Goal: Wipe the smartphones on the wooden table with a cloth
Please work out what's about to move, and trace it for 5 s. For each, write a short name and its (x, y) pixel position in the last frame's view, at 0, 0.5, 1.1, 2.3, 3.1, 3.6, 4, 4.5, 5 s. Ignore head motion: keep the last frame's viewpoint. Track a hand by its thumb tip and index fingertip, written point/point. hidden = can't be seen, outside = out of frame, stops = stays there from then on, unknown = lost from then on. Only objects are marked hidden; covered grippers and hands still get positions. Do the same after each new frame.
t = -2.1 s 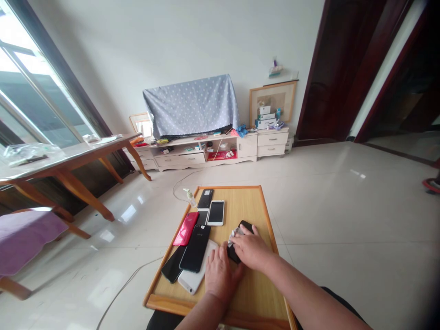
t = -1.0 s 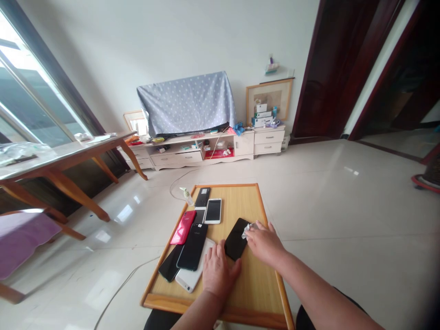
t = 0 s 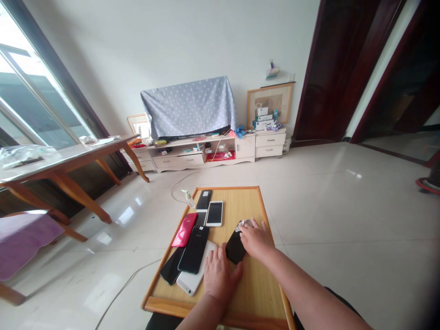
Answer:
small white wiping cloth: (241, 225) (241, 224) (244, 233) (238, 253) (248, 233) (238, 230) (232, 240) (234, 238) (238, 234)
right hand: (241, 236)/(237, 229) (239, 234)/(236, 228) (245, 241)/(241, 236) (238, 260)/(234, 260) (245, 241)/(242, 237) (236, 236)/(234, 233) (233, 247)/(230, 246) (234, 247)/(231, 245) (236, 243)/(235, 242)

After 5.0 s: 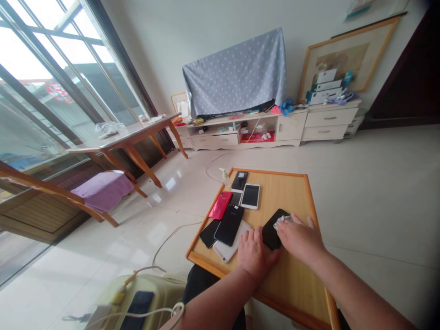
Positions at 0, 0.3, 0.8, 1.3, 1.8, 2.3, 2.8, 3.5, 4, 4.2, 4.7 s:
small white wiping cloth: (281, 221) (271, 232) (275, 225) (277, 219) (283, 217) (293, 225) (287, 226) (275, 230) (273, 219) (283, 212) (270, 222)
left hand: (278, 253)/(263, 229) (272, 250)/(262, 229) (275, 252)/(262, 230) (277, 254)/(261, 228) (276, 253)/(262, 228) (275, 250)/(262, 227) (273, 249)/(262, 227) (269, 247)/(263, 227) (274, 247)/(264, 226) (274, 247)/(263, 226) (270, 247)/(260, 225)
right hand: (278, 230)/(276, 228) (272, 238)/(267, 236) (274, 235)/(270, 232) (275, 230)/(270, 225) (283, 226)/(278, 221) (292, 234)/(286, 231) (287, 235)/(280, 231) (277, 239)/(269, 236) (274, 226)/(267, 222) (278, 219)/(274, 214) (272, 230)/(267, 225)

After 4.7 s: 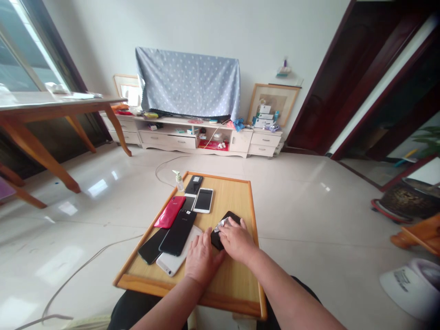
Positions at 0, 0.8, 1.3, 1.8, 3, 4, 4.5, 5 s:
small white wiping cloth: (221, 225) (206, 248) (196, 312) hidden outside outside outside outside
black smartphone: (225, 230) (220, 233) (219, 238) (211, 245) (198, 235) (204, 237) stops
left hand: (219, 249)/(211, 229) (211, 255)/(205, 237) (211, 265)/(203, 242) (208, 267)/(193, 245) (184, 284)/(188, 268) outside outside outside
right hand: (222, 232)/(218, 228) (217, 248)/(214, 241) (213, 295)/(207, 295) (211, 275)/(211, 266) (201, 256)/(197, 251) (194, 270)/(200, 253) (210, 314)/(209, 292) (207, 324)/(204, 301)

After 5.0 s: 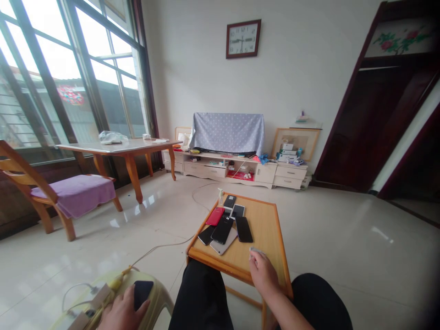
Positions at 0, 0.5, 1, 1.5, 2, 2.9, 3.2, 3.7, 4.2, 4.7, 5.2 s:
small white wiping cloth: (254, 251) (266, 263) stops
blue-edged smartphone with timer app: (139, 299) (175, 281) (225, 257) (246, 270) (240, 272) (237, 271) (237, 271) (236, 271) (235, 271) stops
right hand: (253, 258)/(249, 252) (241, 257)/(237, 254) (231, 246)/(224, 244) (260, 239)/(251, 241) (259, 250)/(247, 260) (255, 267)/(243, 271) (255, 266)/(241, 269) (253, 265)/(240, 269) (252, 264)/(239, 268) (240, 278)/(236, 264) (250, 258)/(244, 273)

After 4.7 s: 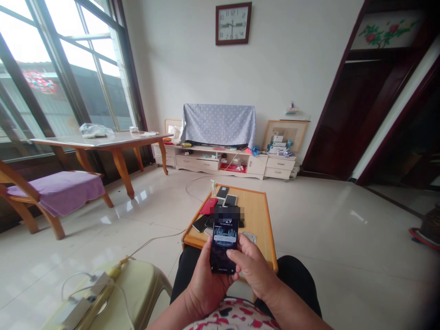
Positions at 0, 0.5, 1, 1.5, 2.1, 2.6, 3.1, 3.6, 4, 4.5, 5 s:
blue-edged smartphone with timer app: (224, 241) (225, 241) (225, 241) (224, 241) (232, 246) (233, 248) stops
left hand: (215, 241)/(233, 244) (215, 240)/(238, 246) (215, 240)/(238, 244) (216, 239)/(240, 246) (222, 243)/(235, 247) (234, 260)/(237, 250) (237, 265)/(238, 251) stops
right hand: (229, 250)/(225, 240) (238, 234)/(232, 247) (236, 238)/(229, 245) (241, 229)/(229, 237) (246, 218)/(237, 221) (250, 220)/(241, 224) stops

